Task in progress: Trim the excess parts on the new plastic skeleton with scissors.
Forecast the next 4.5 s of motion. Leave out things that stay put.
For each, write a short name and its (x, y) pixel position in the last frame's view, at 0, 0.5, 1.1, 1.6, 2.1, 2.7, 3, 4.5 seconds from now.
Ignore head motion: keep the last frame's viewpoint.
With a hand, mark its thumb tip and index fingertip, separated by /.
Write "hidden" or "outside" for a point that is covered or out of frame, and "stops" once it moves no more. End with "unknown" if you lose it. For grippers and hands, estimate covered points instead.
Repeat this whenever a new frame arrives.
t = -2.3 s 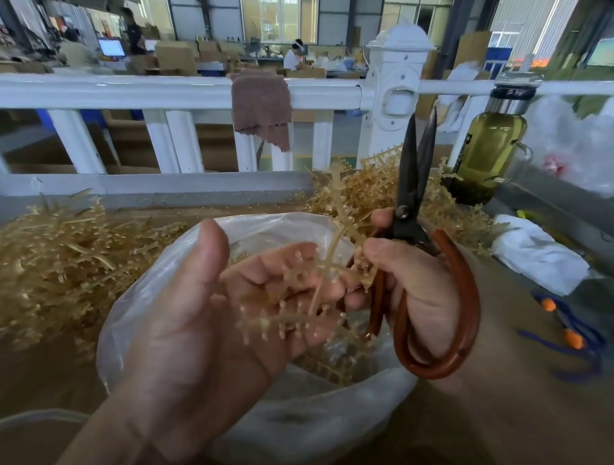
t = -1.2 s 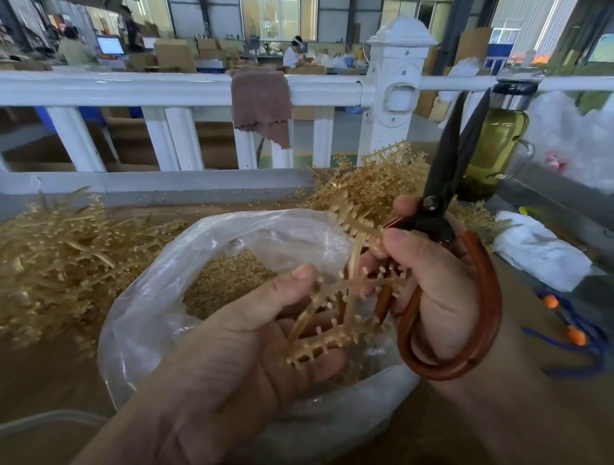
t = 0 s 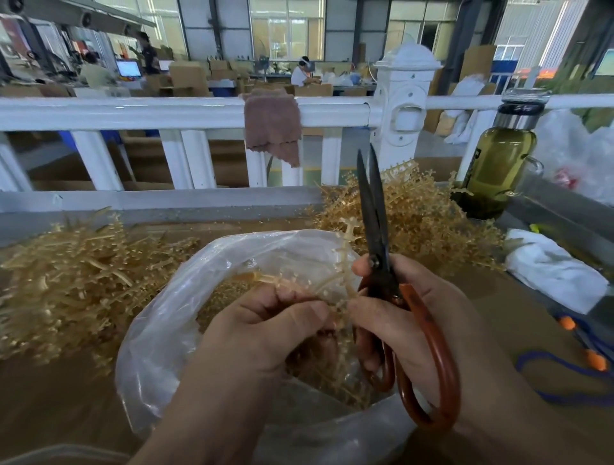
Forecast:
red-handled scissors: (386, 288) (387, 291) (399, 340) (395, 341) (396, 344) (399, 342) (406, 339) (407, 337)
golden plastic branch skeleton: (324, 288) (253, 259) (249, 246) (244, 246) (246, 249) (244, 251) (249, 250) (250, 249)
left hand: (334, 320)/(326, 314) (268, 285)/(267, 299) (255, 262)/(273, 270) (252, 258)/(258, 265) (259, 257)/(259, 266) (284, 276)/(269, 264) (275, 274)/(268, 266) (278, 279)/(274, 275)
right hand: (346, 302)/(348, 266) (353, 304)/(339, 266) (377, 395)/(361, 326) (360, 391)/(350, 320) (360, 389)/(353, 334) (364, 377)/(364, 324) (373, 381)/(365, 329) (384, 373)/(381, 338)

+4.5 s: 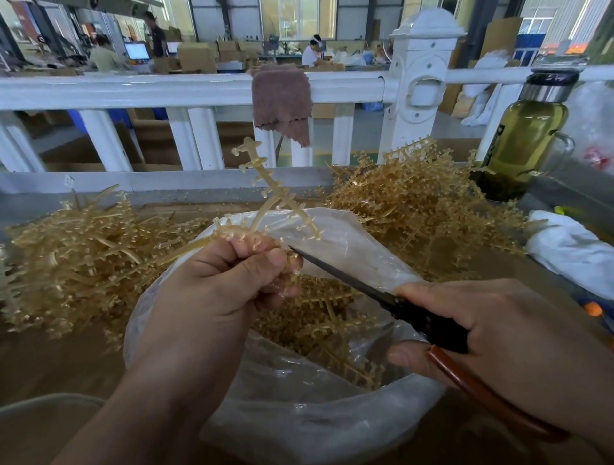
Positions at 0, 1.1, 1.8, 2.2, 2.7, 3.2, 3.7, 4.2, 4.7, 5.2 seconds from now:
red-handled scissors: (420, 321) (422, 326) (422, 326) (422, 330) (419, 328) (412, 321) (408, 320) (408, 322) (410, 322) (401, 320)
golden plastic branch skeleton: (257, 228) (259, 230) (260, 231) (261, 232) (263, 232) (264, 232) (261, 230) (267, 233) stops
left hand: (286, 260)/(282, 255) (289, 267)/(283, 259) (287, 262)/(286, 260) (299, 268)/(287, 264) (287, 267)/(287, 267) (286, 253)/(285, 263) (289, 252)/(288, 261) (288, 257)/(295, 263) (287, 254)/(293, 265) (293, 259)/(295, 269)
right hand: (395, 357)/(392, 321) (393, 355)/(417, 336) (386, 355)/(404, 341) (388, 358)/(415, 344) (385, 356)/(400, 341) (380, 354)/(389, 334) (365, 351)/(374, 319) (366, 361)/(371, 323) (378, 351)/(370, 319) (367, 350)/(369, 313)

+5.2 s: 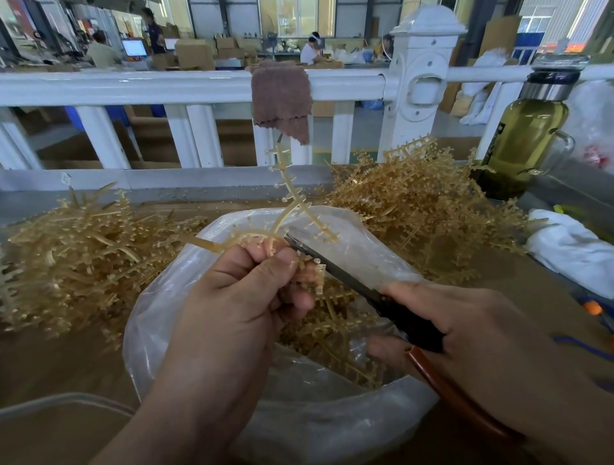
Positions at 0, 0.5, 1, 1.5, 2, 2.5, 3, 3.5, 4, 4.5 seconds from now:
red-handled scissors: (403, 318) (403, 324) (400, 321) (408, 320) (410, 320) (414, 319) (415, 321) (411, 326) (425, 322) (420, 320)
golden plastic branch skeleton: (273, 231) (271, 233) (274, 232) (276, 230) (282, 231) (286, 232) (287, 235) (290, 250) (300, 248) (302, 255)
left hand: (295, 256)/(297, 266) (293, 257)/(299, 266) (280, 239)/(292, 266) (280, 245)/(291, 264) (286, 248)/(295, 267) (289, 246)/(300, 259) (286, 251)/(297, 262) (288, 255)/(299, 269) (289, 247)/(299, 253) (298, 254)/(291, 259)
right hand: (369, 348)/(370, 311) (371, 347)/(389, 335) (367, 357)/(375, 327) (371, 358)/(366, 317) (368, 361)/(370, 318) (373, 351)/(378, 318) (378, 344)/(402, 335) (375, 356)/(398, 343) (381, 345)/(376, 322) (383, 358)/(391, 322)

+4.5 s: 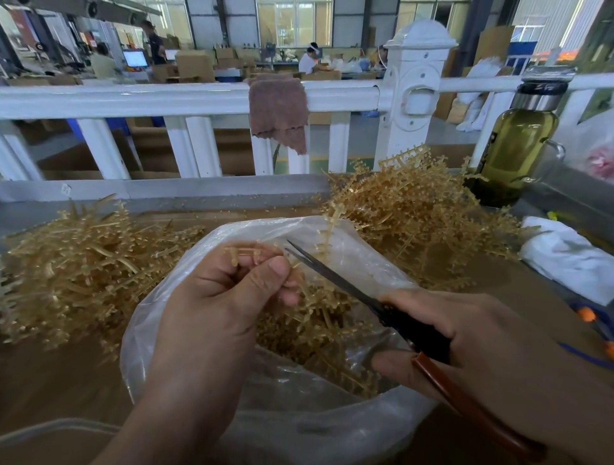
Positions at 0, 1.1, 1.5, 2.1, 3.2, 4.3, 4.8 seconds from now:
golden plastic branch skeleton: (296, 266) (293, 270) (289, 266) (290, 264) (298, 266) (306, 272) (308, 284)
left hand: (291, 264)/(285, 270) (297, 280)/(289, 277) (285, 268)/(291, 268) (287, 267)/(295, 270) (282, 259)/(292, 292) (288, 261)/(292, 290) (296, 269)/(294, 293)
right hand: (374, 367)/(384, 330) (367, 363)/(367, 333) (370, 362)/(376, 338) (362, 356)/(384, 330) (366, 359)/(379, 343) (373, 361)/(385, 338) (384, 358)/(390, 338)

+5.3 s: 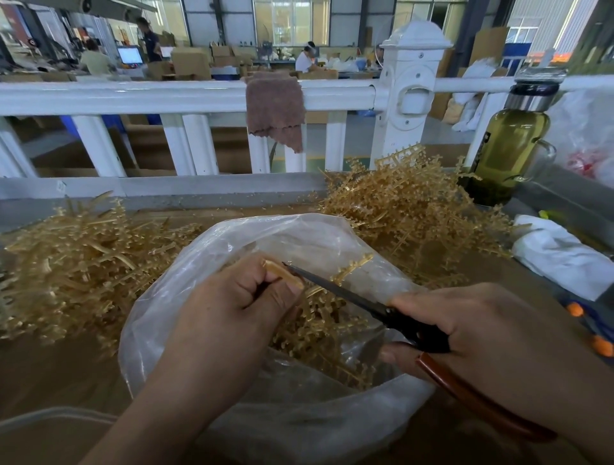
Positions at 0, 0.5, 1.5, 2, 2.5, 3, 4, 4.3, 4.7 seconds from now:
red-handled scissors: (413, 329) (406, 321) (450, 265) (449, 260) (385, 313) (387, 323) stops
golden plastic branch skeleton: (312, 286) (303, 271) (360, 294) (351, 292) (240, 222) (239, 215) (245, 215) stops
left hand: (294, 276)/(298, 295) (289, 263)/(287, 289) (338, 279)/(363, 286) (352, 311)/(353, 314) (253, 246)/(255, 242) (254, 239)/(254, 246) (253, 246)/(253, 254) stops
right hand: (386, 353)/(406, 346) (372, 349)/(394, 336) (409, 276)/(409, 248) (413, 252)/(416, 227) (358, 352)/(336, 275) (345, 370)/(340, 298) (345, 376)/(346, 302) (349, 370)/(344, 290) (351, 363)/(353, 313)

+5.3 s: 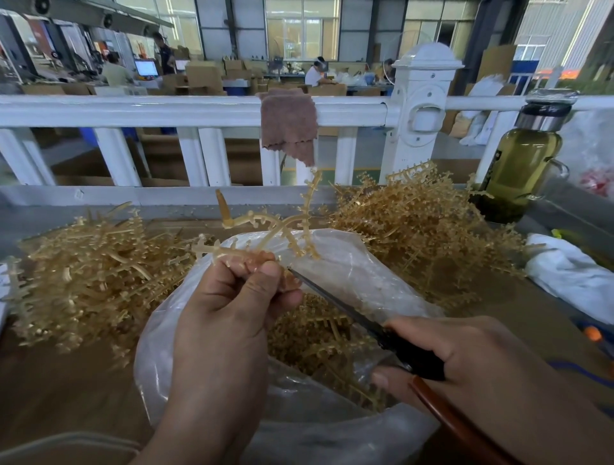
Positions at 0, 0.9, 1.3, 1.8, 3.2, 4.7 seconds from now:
golden plastic branch skeleton: (267, 238) (271, 242) (272, 243) (274, 244) (282, 250) (292, 254)
left hand: (272, 261)/(273, 280) (276, 268)/(284, 279) (276, 268)/(278, 284) (281, 271)/(282, 284) (288, 279)/(288, 288) (296, 280)/(295, 293)
right hand: (366, 387)/(387, 381) (385, 375)/(388, 353) (376, 377)/(386, 354) (377, 378)/(385, 353) (378, 383)/(382, 346) (385, 379)/(394, 343)

